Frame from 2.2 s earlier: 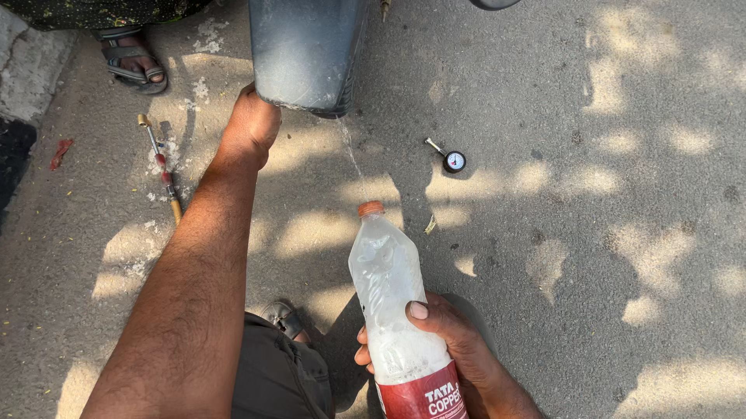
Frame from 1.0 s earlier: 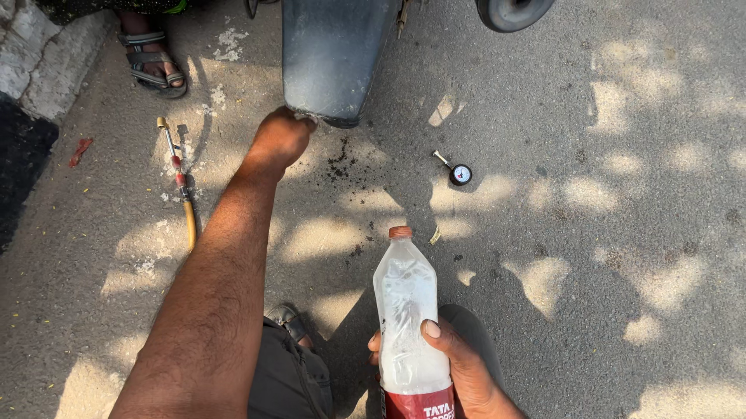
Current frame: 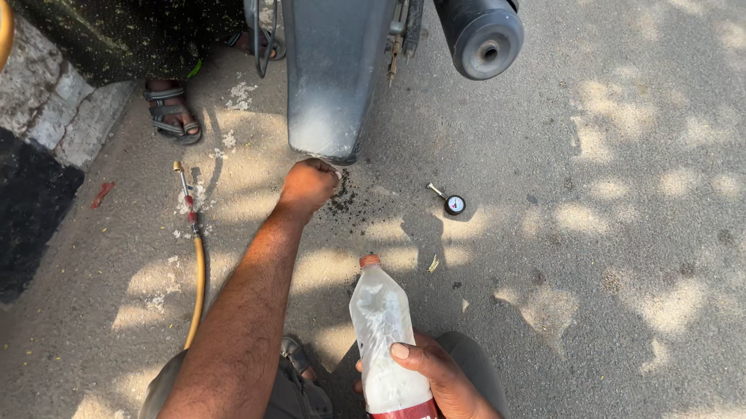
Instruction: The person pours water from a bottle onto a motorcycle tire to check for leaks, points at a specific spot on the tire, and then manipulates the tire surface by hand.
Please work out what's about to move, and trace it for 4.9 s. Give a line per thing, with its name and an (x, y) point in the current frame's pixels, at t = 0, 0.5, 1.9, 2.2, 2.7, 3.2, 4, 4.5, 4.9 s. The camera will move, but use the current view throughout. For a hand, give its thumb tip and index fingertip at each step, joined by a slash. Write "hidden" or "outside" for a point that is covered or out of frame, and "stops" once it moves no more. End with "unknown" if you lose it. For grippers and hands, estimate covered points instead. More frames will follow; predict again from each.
clear plastic bottle with red label and orange cap: (388, 349) (402, 355) (401, 351) (400, 351) (402, 348) (401, 338) (396, 344) stops
black motorcycle rear tire: (343, 159) (354, 107) (371, 115) (368, 116) (367, 113) (370, 115) (368, 118) (362, 121) (360, 123)
left hand: (334, 182)/(335, 181) (315, 160)/(301, 151) (352, 158)/(317, 134) (349, 156)/(310, 132) (341, 148)/(316, 137) (338, 162)/(321, 162) (350, 153)/(318, 134) (340, 148)/(312, 132) (333, 148)/(307, 128)
right hand: (401, 346)/(376, 338) (414, 341)/(379, 338) (415, 334)/(384, 325) (412, 334)/(386, 327) (411, 331)/(383, 321) (405, 316)/(380, 310) (397, 326)/(379, 311) stops

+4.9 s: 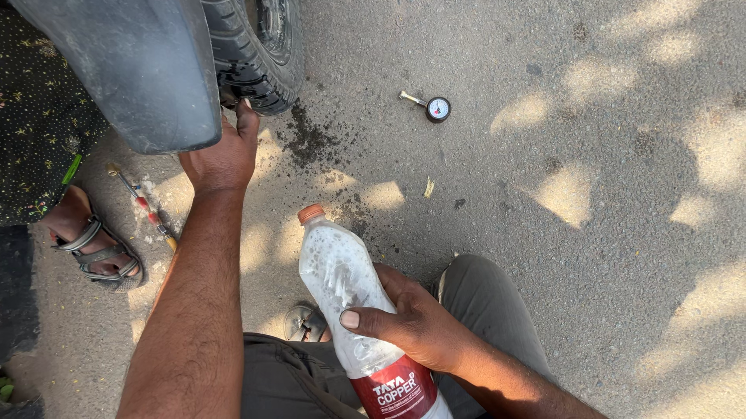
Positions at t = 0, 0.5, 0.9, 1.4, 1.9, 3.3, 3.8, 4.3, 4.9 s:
clear plastic bottle with red label and orange cap: (365, 321) (366, 319) (355, 322) (352, 322) (352, 322) (412, 243) (450, 222) (461, 227) (455, 228)
black motorcycle rear tire: (259, 58) (258, 58) (261, 60) (263, 62) (270, 64) (268, 108) (271, 91) (272, 79) (265, 59)
left hand: (244, 104)/(202, 91) (240, 105)/(203, 92) (244, 116)/(230, 132) (249, 118)/(234, 121) (248, 117)/(233, 119) (211, 94)/(206, 88) (208, 95)/(212, 96) (162, 76)/(172, 92) (182, 101)/(192, 103)
right hand: (350, 314)/(348, 287) (352, 309)/(344, 286) (340, 311)/(332, 284) (336, 312)/(330, 283) (337, 305)/(336, 286) (398, 264)/(412, 223) (437, 235)/(457, 205) (449, 244)/(463, 218) (442, 246)/(461, 223)

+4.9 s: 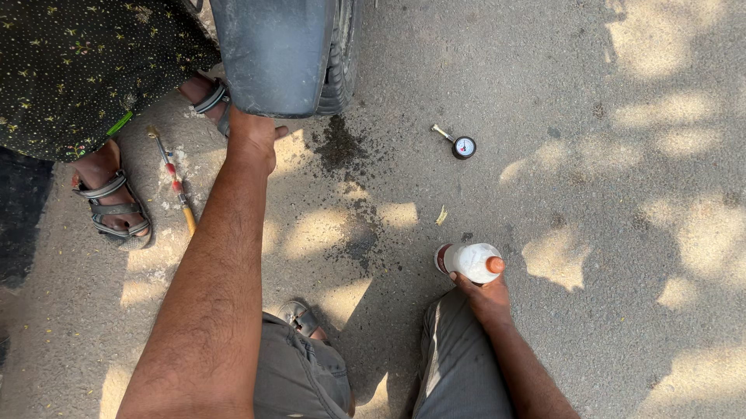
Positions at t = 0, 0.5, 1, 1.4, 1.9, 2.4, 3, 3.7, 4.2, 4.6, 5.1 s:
clear plastic bottle with red label and orange cap: (469, 261) (471, 261) (468, 260) (472, 258) (455, 257) (428, 308) (422, 335) (397, 346) (380, 350) (383, 354) (390, 352)
black motorcycle rear tire: (339, 64) (348, 63) (341, 61) (340, 60) (350, 74) (341, 61) (337, 55) (338, 61) (340, 59) (335, 82) (323, 98)
left hand: (256, 82)/(260, 86) (220, 40)/(215, 47) (255, 65)/(260, 64) (214, 33)/(221, 43) (259, 58)/(268, 54) (250, 57)/(253, 57) (258, 80)/(253, 83) (230, 58)/(237, 56) (259, 69)/(263, 74) (253, 44)/(257, 41) (224, 38)/(244, 33)
right hand: (453, 275)/(474, 258) (457, 275)/(477, 257) (453, 275)/(474, 260) (454, 272)/(475, 256) (444, 269)/(456, 247) (450, 305)/(428, 256) (449, 299)/(397, 301) (404, 326)/(374, 310) (384, 335)/(365, 324) (380, 336)/(367, 332) (391, 334)/(376, 328)

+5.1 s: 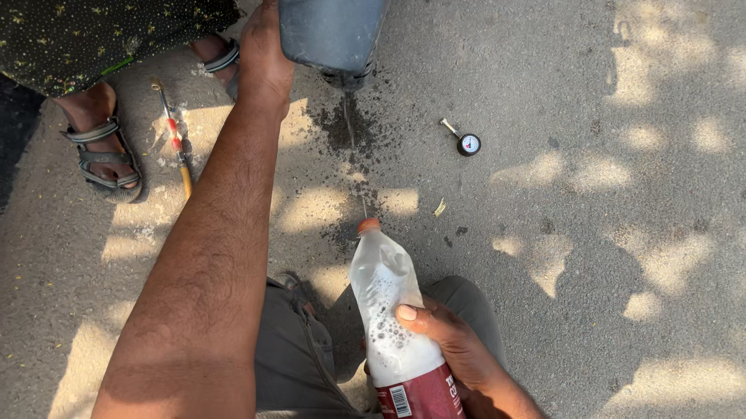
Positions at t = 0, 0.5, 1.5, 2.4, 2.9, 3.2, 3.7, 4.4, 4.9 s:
black motorcycle rear tire: (350, 79) (365, 47) (372, 45) (371, 49) (373, 48) (368, 48) (371, 53) (361, 67) (366, 56)
left hand: (266, 1)/(281, 3) (278, 14)/(284, 14) outside outside outside/(292, 6) outside/(290, 9) outside outside (258, 3)/(285, 11)
right hand: (403, 309)/(382, 306) (400, 312)/(371, 309) (396, 324)/(370, 314) (400, 326)/(376, 313) (398, 320)/(376, 313) stops

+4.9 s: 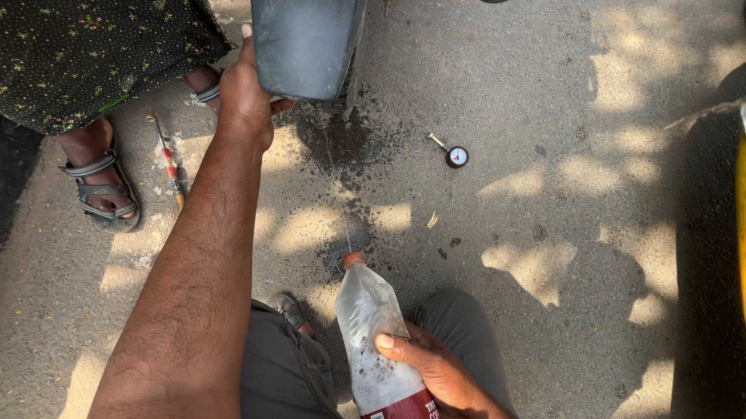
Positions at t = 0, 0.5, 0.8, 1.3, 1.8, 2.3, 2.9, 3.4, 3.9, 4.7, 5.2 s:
black motorcycle rear tire: (350, 81) (339, 95) (347, 83) (344, 80) (346, 85) (346, 84) (339, 88) (350, 87) (340, 96) (349, 89) (351, 86)
left hand: (246, 36)/(271, 41) (221, 19)/(256, 16) (230, 24)/(260, 30) (244, 33)/(269, 39) (233, 25)/(261, 23) (241, 37)/(265, 52) (242, 34)/(266, 41) (227, 21)/(265, 18) (240, 32)/(260, 42) (233, 23)/(267, 27) (228, 19)/(255, 14)

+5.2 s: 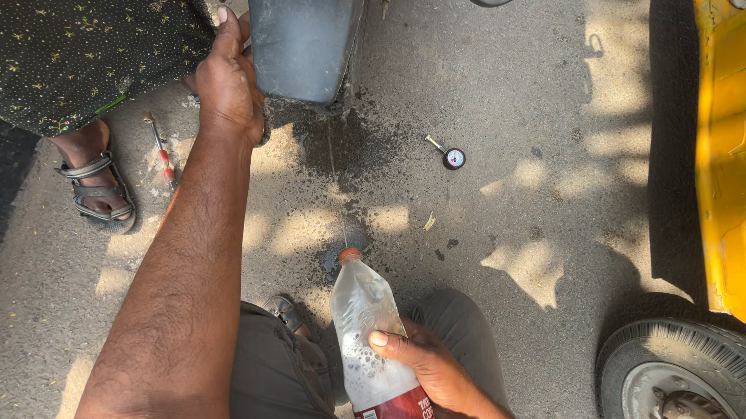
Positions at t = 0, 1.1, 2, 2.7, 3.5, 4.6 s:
black motorcycle rear tire: (345, 87) (336, 101) (338, 97) (343, 79) (343, 79) (350, 66)
left hand: (222, 20)/(248, 15) (240, 32)/(271, 37) (241, 32)/(258, 41) (226, 22)/(255, 23) (232, 29)/(254, 38) (232, 24)/(254, 30)

